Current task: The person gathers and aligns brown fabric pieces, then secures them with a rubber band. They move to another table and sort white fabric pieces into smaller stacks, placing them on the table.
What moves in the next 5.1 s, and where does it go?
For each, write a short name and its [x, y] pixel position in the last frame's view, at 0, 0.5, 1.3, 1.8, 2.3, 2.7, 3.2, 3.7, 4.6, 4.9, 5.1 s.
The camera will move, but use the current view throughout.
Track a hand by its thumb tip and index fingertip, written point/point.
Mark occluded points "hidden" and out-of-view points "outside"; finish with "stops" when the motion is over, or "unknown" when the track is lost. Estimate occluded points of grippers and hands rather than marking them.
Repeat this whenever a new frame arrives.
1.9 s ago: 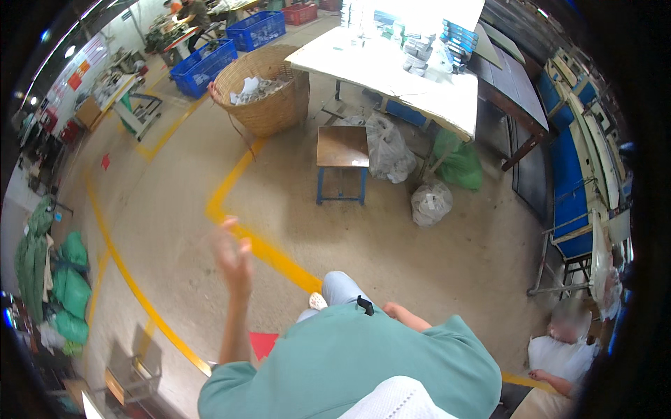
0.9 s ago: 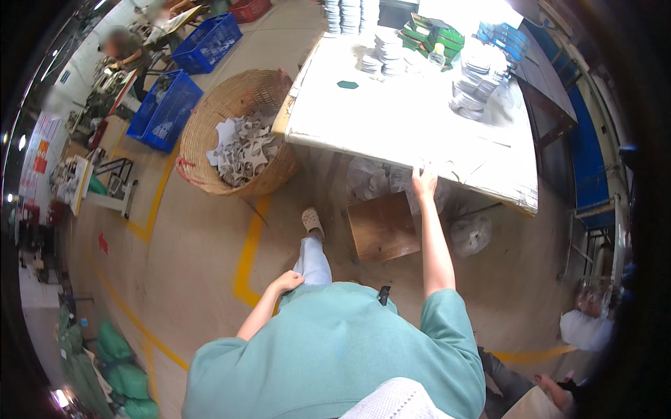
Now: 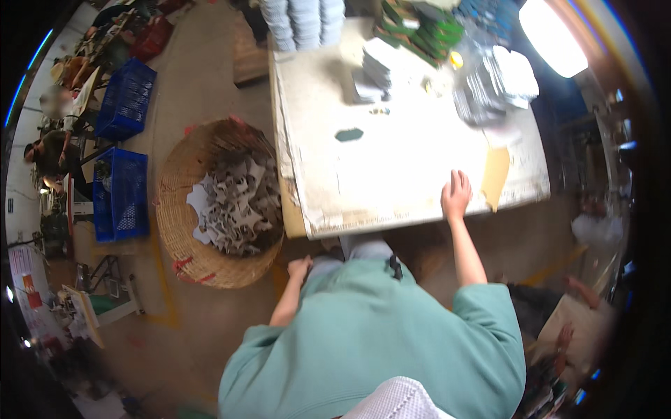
tan ribbed insole piece: [495, 176] [495, 176] [495, 176] [502, 173] [504, 176] [515, 152] [529, 153] [538, 163] stops
large white paper sheet: [503, 135] [503, 135] [503, 135] [503, 135] [503, 135] [503, 135] [503, 135] [503, 135] [512, 110] [500, 111] [493, 108]
right hand: [448, 184]/[454, 171] [456, 189]/[462, 172] [445, 213]/[447, 194] [485, 198]/[485, 187] [487, 197]/[487, 186] [501, 164]/[505, 153] [527, 147]/[527, 134] [538, 153]/[540, 146] [517, 118]/[518, 104] [506, 119]/[502, 104] [498, 120]/[495, 110]

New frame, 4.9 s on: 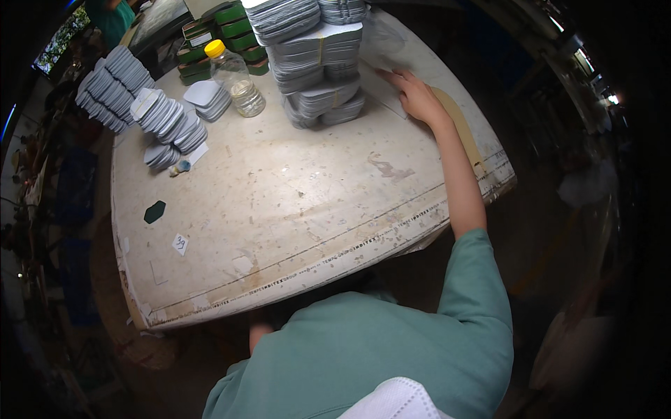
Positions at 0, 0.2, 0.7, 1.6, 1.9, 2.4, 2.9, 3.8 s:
large white paper sheet: [384, 86] [375, 88] [375, 86] [384, 84] [387, 78] [400, 78] [398, 83] [387, 112]
small white paper sheet: hidden hidden hidden [421, 91] hidden hidden hidden [412, 110]
right hand: [400, 93]/[385, 75] [389, 100]/[380, 88] [393, 95]/[385, 81] [421, 73]/[419, 70] [396, 80]/[394, 68] [417, 71]/[413, 52] [414, 77]/[412, 64] [407, 73]/[403, 63]

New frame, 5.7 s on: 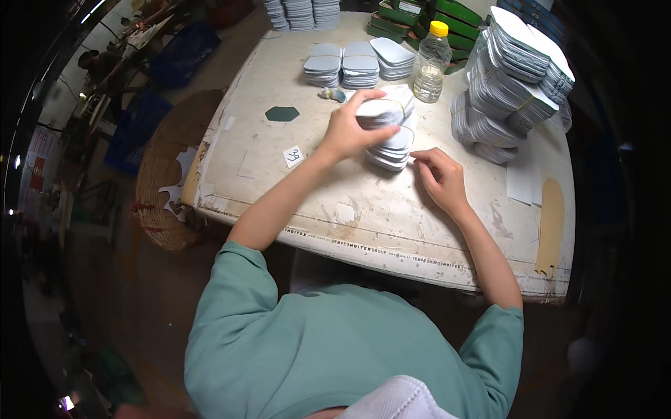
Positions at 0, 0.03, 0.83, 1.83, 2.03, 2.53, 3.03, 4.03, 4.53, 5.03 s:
small labelled fabric bundle: [384, 108] [380, 103] [290, 87] stops
stack of white fabric pieces: [391, 148] [391, 148] [392, 135] [407, 222] [377, 181] [370, 178] [377, 187] [372, 181] [374, 171] [377, 179]
yellow rubber band: [405, 131] [405, 131] [397, 126] [464, 170] [463, 164] [428, 182] [454, 178] [447, 165] [410, 207] [454, 150]
white fabric piece: hidden hidden hidden hidden hidden hidden [383, 175] [422, 148] [422, 148] hidden
white fabric piece: hidden hidden hidden hidden hidden hidden hidden hidden [361, 197] [417, 151]
left hand: [394, 128]/[382, 97] [388, 119]/[377, 93] [393, 132]/[373, 130] [387, 229]/[419, 216] [352, 184]/[376, 172] [365, 186]/[364, 168] [375, 194]/[364, 170] [360, 195]/[366, 181] [376, 208]/[377, 188] [378, 198]/[368, 172]
right hand: [422, 164]/[414, 157] [423, 164]/[415, 157] [413, 150]/[415, 144] [446, 143]/[442, 143] [445, 146]/[448, 127] [396, 212]/[393, 175] [428, 178]/[422, 171] [420, 196]/[414, 170] [389, 221]/[375, 207] [435, 153]/[431, 144]

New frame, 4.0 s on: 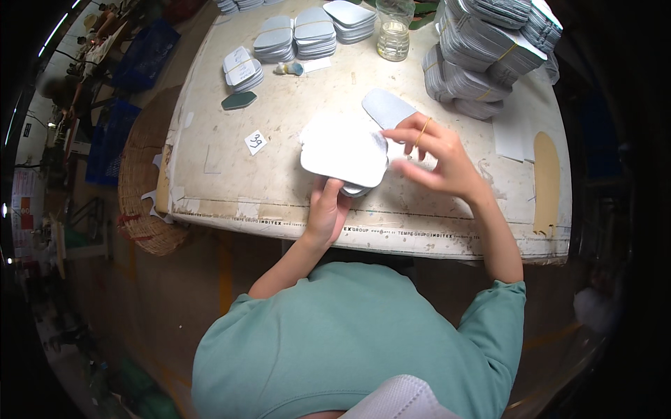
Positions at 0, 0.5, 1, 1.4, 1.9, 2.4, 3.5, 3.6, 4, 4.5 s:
yellow rubber band: [423, 130] [384, 183] [431, 110] [400, 157] [445, 102] [432, 121] [405, 137] [390, 154] [439, 101] [388, 159]
white fabric piece: hidden [329, 178] [390, 114] [392, 113] hidden hidden hidden hidden hidden hidden
white fabric piece: hidden hidden hidden [348, 149] [388, 104] [388, 104] hidden hidden hidden hidden
white fabric piece: hidden hidden hidden hidden hidden [369, 117] [392, 107] [392, 107] hidden hidden
white fabric piece: hidden hidden hidden hidden hidden hidden hidden [348, 146] [390, 107] [392, 110]
left hand: [333, 172]/[338, 154] [351, 184]/[350, 161] [351, 173]/[339, 145] [328, 166]/[344, 146] [329, 166]/[343, 146] [330, 167]/[341, 145] [341, 170]/[336, 142] [344, 172]/[336, 143] [342, 170]/[339, 144] [324, 167]/[345, 147]
right hand: [398, 166]/[387, 138] [366, 197]/[346, 185] [410, 115]/[406, 105] [375, 180]/[367, 160] [422, 108]/[414, 101] [408, 131]/[400, 122] [381, 164]/[377, 145] [363, 181]/[363, 162] [419, 103]/[413, 97] [363, 187]/[364, 165]

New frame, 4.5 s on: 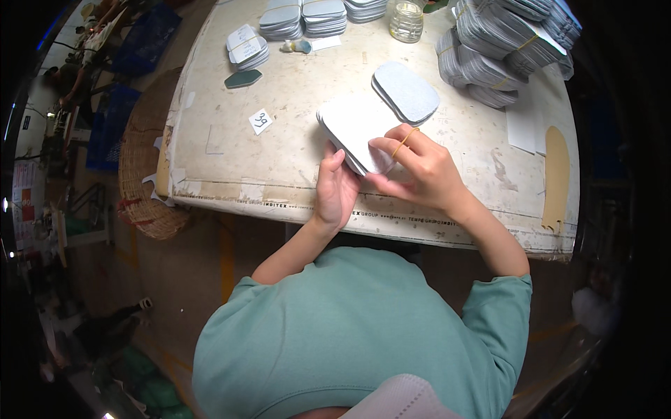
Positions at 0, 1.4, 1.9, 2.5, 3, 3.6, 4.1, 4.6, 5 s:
yellow rubber band: [403, 141] [459, 89] [415, 134] [393, 146] [420, 115] [464, 86] [395, 144] [400, 133] [397, 141]
white fabric piece: hidden hidden [363, 121] [407, 95] hidden hidden hidden hidden hidden
white fabric piece: hidden hidden hidden hidden hidden hidden [356, 125] [410, 93] [410, 93]
right hand: [374, 171]/[375, 147] [438, 94]/[433, 84] [399, 149]/[385, 138] [373, 173]/[366, 159] [398, 140]/[394, 126] [443, 93]/[436, 82] [384, 160]/[375, 145] [377, 161]/[378, 143] [386, 158]/[377, 145]

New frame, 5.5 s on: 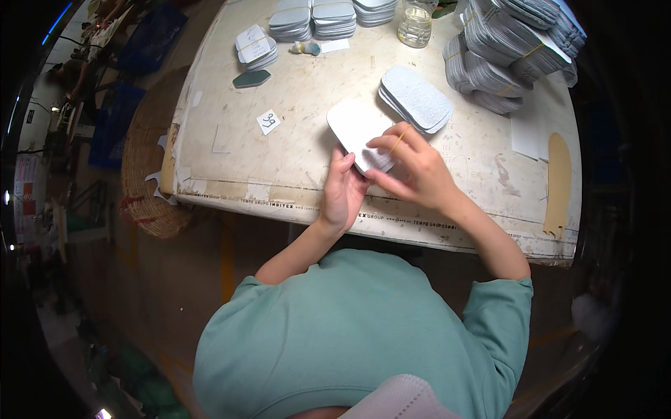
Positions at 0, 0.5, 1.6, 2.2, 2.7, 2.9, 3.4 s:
yellow rubber band: [398, 140] [476, 92] [387, 151] [477, 92] [452, 90] [410, 130] [458, 105]
white fabric piece: [362, 131] [416, 98] hidden hidden hidden hidden hidden
white fabric piece: hidden hidden [366, 130] [418, 98] [419, 94] [419, 94] hidden
white fabric piece: hidden hidden hidden hidden hidden [371, 136] [396, 106]
right hand: [377, 167]/[377, 149] [453, 97]/[448, 82] [367, 181]/[359, 158] [448, 101]/[439, 84] [410, 116]/[425, 69] [386, 168]/[381, 138] [434, 115]/[423, 98]

